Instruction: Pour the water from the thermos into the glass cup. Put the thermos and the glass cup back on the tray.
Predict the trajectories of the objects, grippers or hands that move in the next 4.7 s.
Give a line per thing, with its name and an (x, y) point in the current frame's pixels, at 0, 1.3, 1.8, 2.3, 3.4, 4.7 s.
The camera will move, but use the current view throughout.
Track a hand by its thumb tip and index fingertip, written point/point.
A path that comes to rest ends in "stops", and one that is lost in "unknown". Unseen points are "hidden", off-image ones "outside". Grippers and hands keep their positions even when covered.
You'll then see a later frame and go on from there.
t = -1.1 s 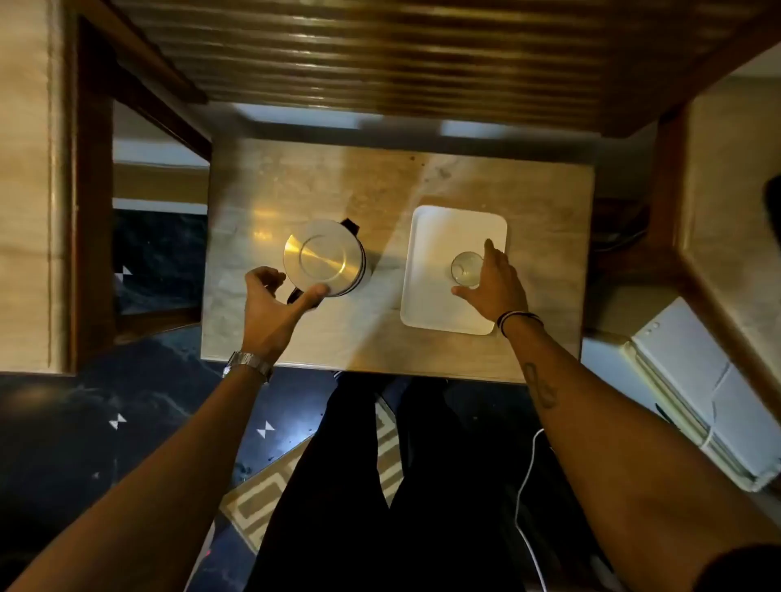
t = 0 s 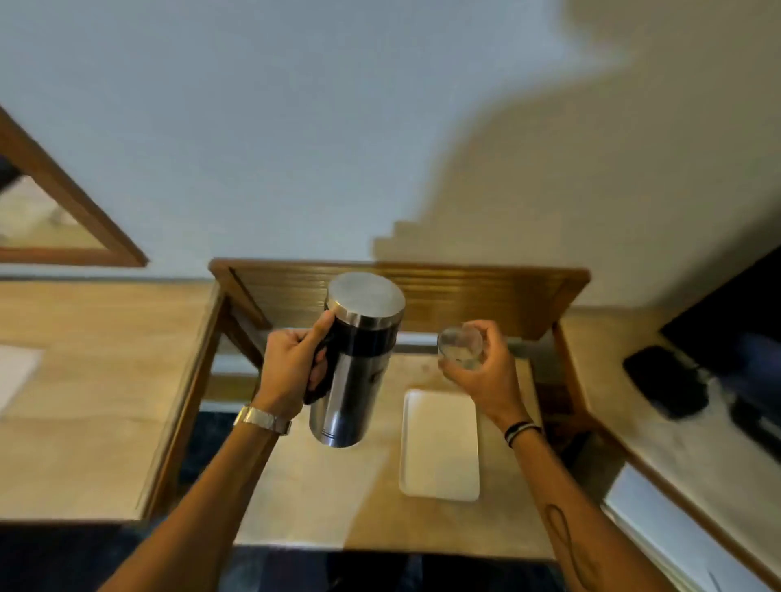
steel thermos with blue handle: (354, 360) hidden hidden outside outside (349, 349)
clear glass cup: (460, 348) outside outside outside outside (448, 348)
right hand: (441, 361)/(464, 328) outside outside outside outside (437, 367)/(448, 332)

